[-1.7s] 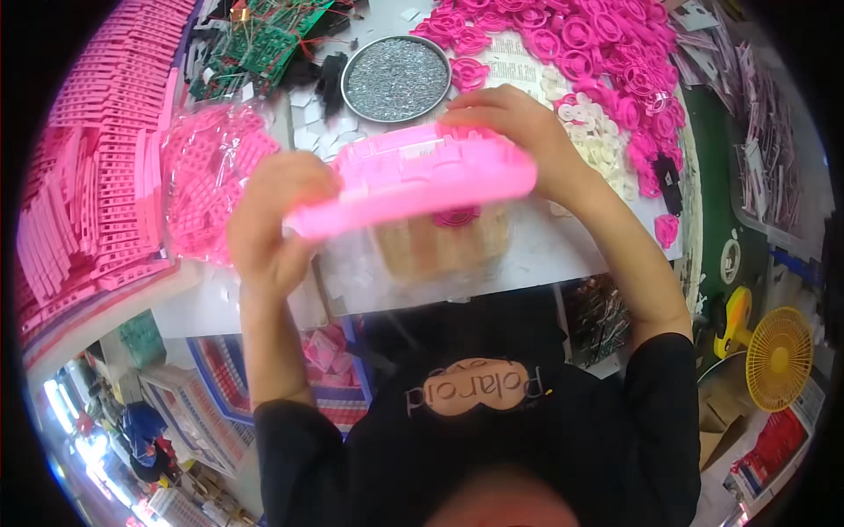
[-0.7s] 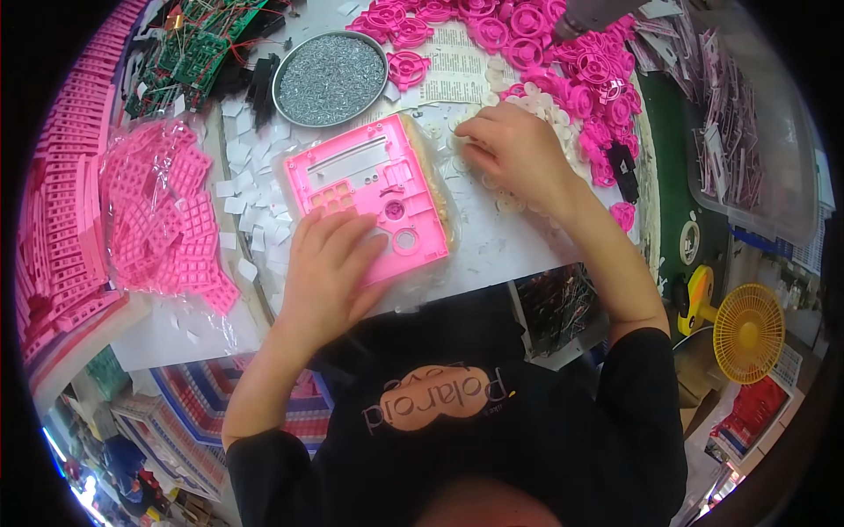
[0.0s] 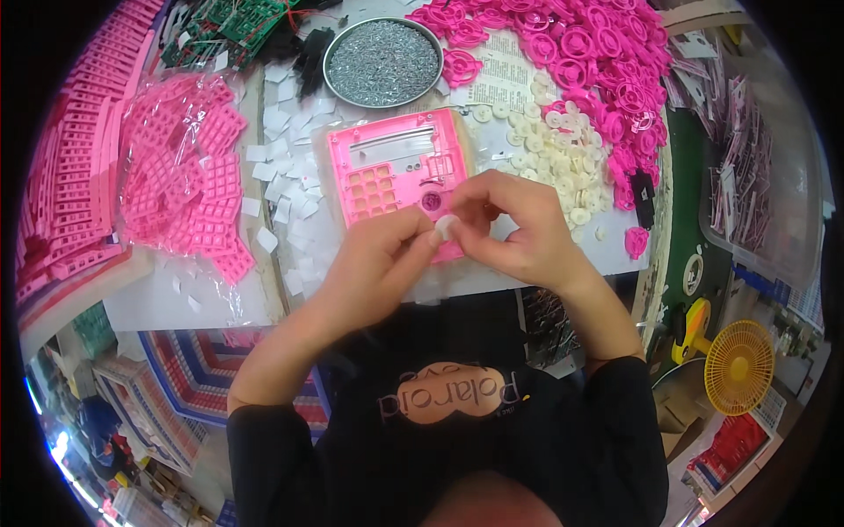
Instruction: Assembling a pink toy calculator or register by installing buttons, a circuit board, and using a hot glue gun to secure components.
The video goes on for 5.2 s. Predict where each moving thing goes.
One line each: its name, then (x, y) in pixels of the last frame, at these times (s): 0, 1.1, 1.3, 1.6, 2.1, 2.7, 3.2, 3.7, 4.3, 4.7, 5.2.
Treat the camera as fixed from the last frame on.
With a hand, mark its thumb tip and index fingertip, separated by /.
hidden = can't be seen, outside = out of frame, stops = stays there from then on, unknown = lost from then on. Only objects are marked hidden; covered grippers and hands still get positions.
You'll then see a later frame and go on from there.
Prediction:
small white plastic disc: (446, 227) hidden hidden (434, 201) (434, 201) (434, 201) (434, 201) (434, 201) (434, 201) (434, 201) hidden
gray electric screwdriver: (642, 49) (642, 49) (642, 49) (623, 41) (577, 27) (649, 232) (661, 198) (561, 176) (660, 66) (673, 82) outside
left hand: (436, 241)/(429, 246) (398, 195)/(393, 169) (386, 87)/(376, 83) (387, 65)/(373, 70) (419, 161)/(414, 159) (440, 234)/(437, 227) (425, 241)/(436, 211) (415, 234)/(423, 219) (236, 125)/(223, 117) (216, 145)/(207, 128) (372, 259)/(358, 217)
right hand: (454, 233)/(452, 218) (441, 191)/(444, 176) (442, 193)/(447, 182) (463, 172)/(473, 149) outside (514, 251)/(526, 154) (568, 200)/(566, 110) (421, 198)/(439, 174) (582, 68)/(573, 7) (588, 86)/(627, 47) (396, 255)/(366, 238)

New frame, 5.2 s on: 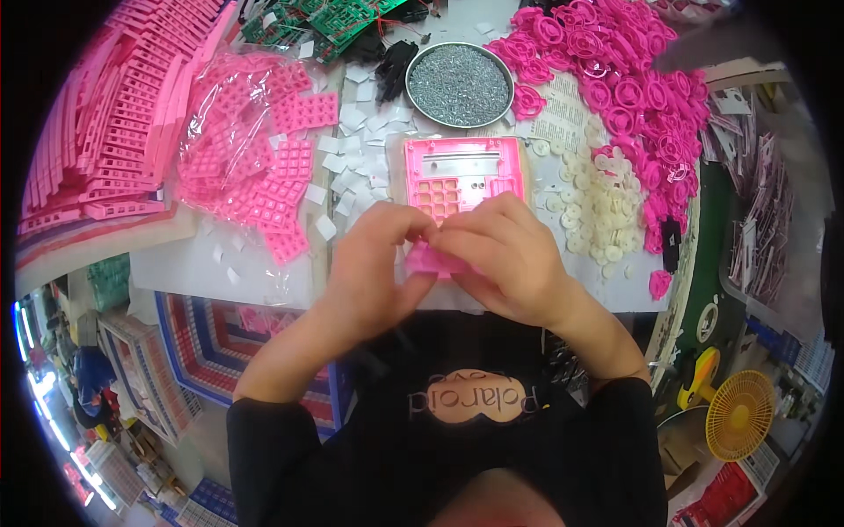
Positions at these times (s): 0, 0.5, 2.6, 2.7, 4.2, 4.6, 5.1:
pink button keypad: (438, 261) (433, 203) (443, 207) stops
brown circuit board with wires: hidden hidden (381, 101) (385, 120) (350, 184) (393, 218) (487, 342)
left hand: (429, 262)/(430, 220) (410, 234)/(410, 203) (368, 120)/(390, 83) (374, 137)/(397, 102) (331, 207)/(381, 171) (392, 241)/(408, 203) (453, 334)/(476, 315)
right hand: (455, 261)/(439, 238) (449, 196)/(462, 190) (465, 119)/(408, 114) (455, 119)/(405, 115) (426, 168)/(446, 233) (571, 279)/(571, 250) (508, 365)/(490, 279)

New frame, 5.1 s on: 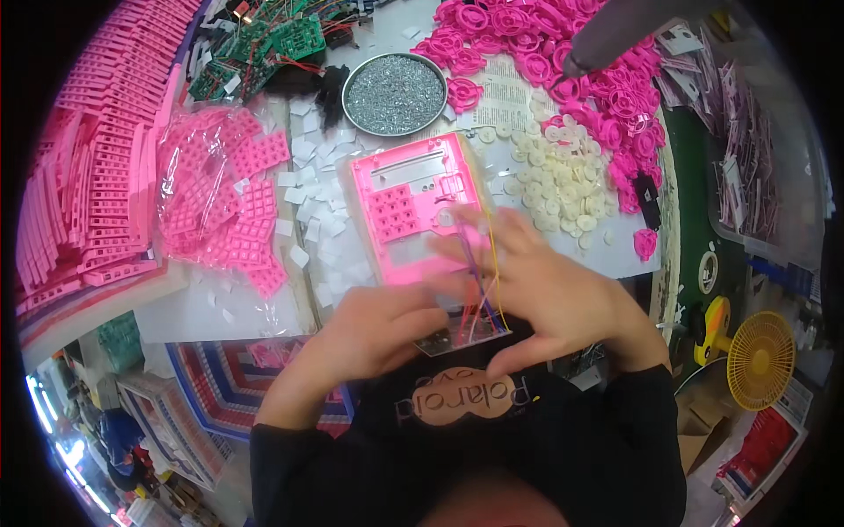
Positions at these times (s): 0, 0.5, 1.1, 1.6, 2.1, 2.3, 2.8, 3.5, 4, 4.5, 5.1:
gray electric screwdriver: (626, 26) (626, 26) (626, 26) (626, 26) (626, 26) (626, 26) (626, 26) (518, 160) (517, 169) (530, 123) (520, 136)
brown circuit board with wires: (462, 336) (410, 209) (402, 210) (399, 205) (400, 209) (396, 212) (395, 206) (390, 215) stops
left hand: (431, 334)/(446, 311) (417, 331)/(417, 287) (385, 270)/(378, 238) (405, 272)/(404, 234) (385, 84)/(376, 85) (366, 60)/(353, 66) (406, 227)/(404, 222) (416, 234)/(406, 232) stops
right hand: (484, 355)/(448, 274) (420, 204)/(392, 181) (409, 200)/(400, 168) (429, 246)/(412, 205) (431, 243)/(411, 205) (430, 243)/(411, 208) (441, 245)/(420, 211) (410, 221)/(393, 167) (402, 223)/(400, 178) (412, 167)/(416, 138) (412, 184)/(399, 136)

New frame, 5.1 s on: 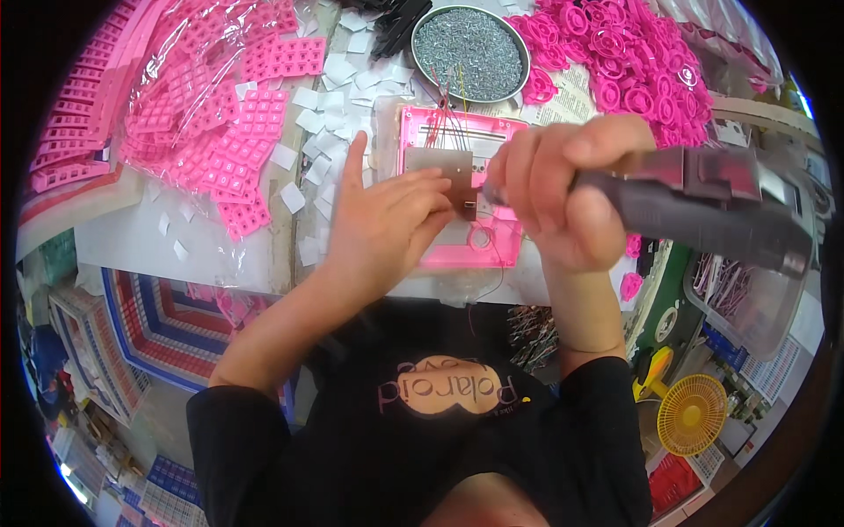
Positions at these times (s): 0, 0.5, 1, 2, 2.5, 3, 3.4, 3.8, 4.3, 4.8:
gray electric screwdriver: (679, 211) (692, 229) (700, 237) (628, 240) (602, 259) (656, 260) (620, 139) (587, 131) (668, 89) (710, 79)
left hand: (444, 216)/(436, 211) (467, 210)/(457, 194) (467, 211)/(464, 197) (463, 38)/(452, 41) (464, 87)/(441, 81) (429, 233)/(424, 227) (411, 252)/(391, 231) (367, 246)/(360, 239) (414, 252)/(426, 240) (423, 209)/(421, 185)
right hand: (564, 198)/(560, 129) (621, 231)/(614, 165) (633, 236)/(636, 167) (475, 232)/(492, 184) (430, 232)/(448, 201) (525, 282)/(522, 196) (448, 144)/(456, 101) (399, 150)/(417, 119) (539, 90)/(550, 29) (449, 220)/(442, 197)

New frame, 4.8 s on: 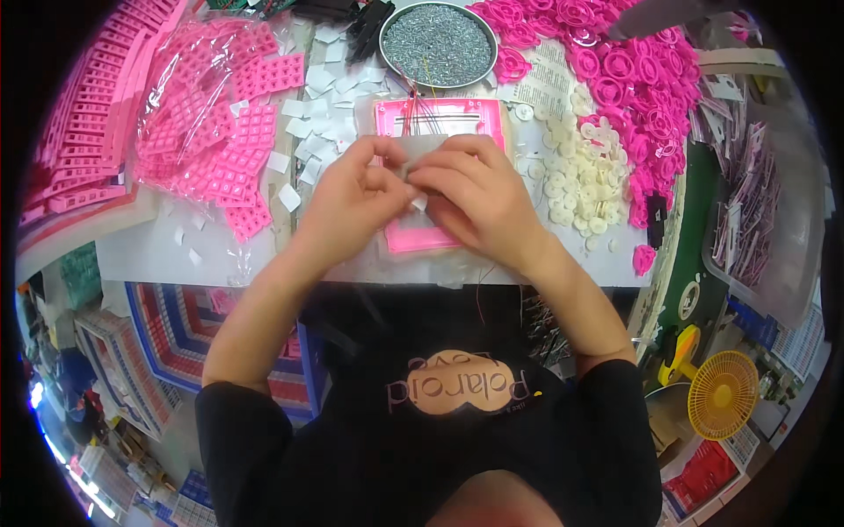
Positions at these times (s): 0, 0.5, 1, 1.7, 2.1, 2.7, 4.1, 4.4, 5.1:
left hand: (410, 193)/(407, 172) (398, 207)/(401, 197) (405, 204)/(404, 196) (398, 212)/(396, 203) (410, 209)/(413, 208) (405, 205)/(404, 203) (383, 178)/(381, 156) (363, 237)/(356, 231) (408, 199)/(405, 191)
right hand: (436, 201)/(422, 178) (422, 191)/(423, 185) (424, 196)/(425, 189) (424, 194)/(429, 189) (435, 206)/(428, 182) (428, 222)/(428, 206) (442, 249)/(430, 232) (437, 245)/(423, 221) (438, 254)/(435, 234)

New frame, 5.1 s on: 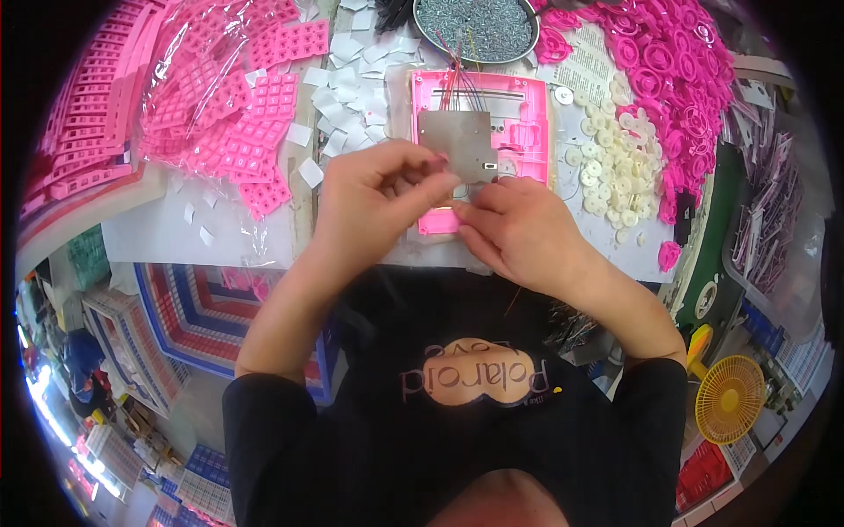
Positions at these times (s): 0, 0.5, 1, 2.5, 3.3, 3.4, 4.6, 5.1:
left hand: (441, 178)/(437, 170) (481, 176)/(490, 160) (512, 197)/(523, 182) (460, 183)/(484, 161) (458, 77)/(454, 60) (460, 79)/(457, 62) (486, 116)/(482, 114) (486, 119)/(480, 119)
right hand: (468, 237)/(465, 216) (520, 205)/(516, 184) (489, 262)/(494, 247) (462, 94)/(485, 94) (483, 134)/(466, 103) (489, 122)/(474, 89) (509, 163)/(514, 155) (502, 165)/(507, 157)

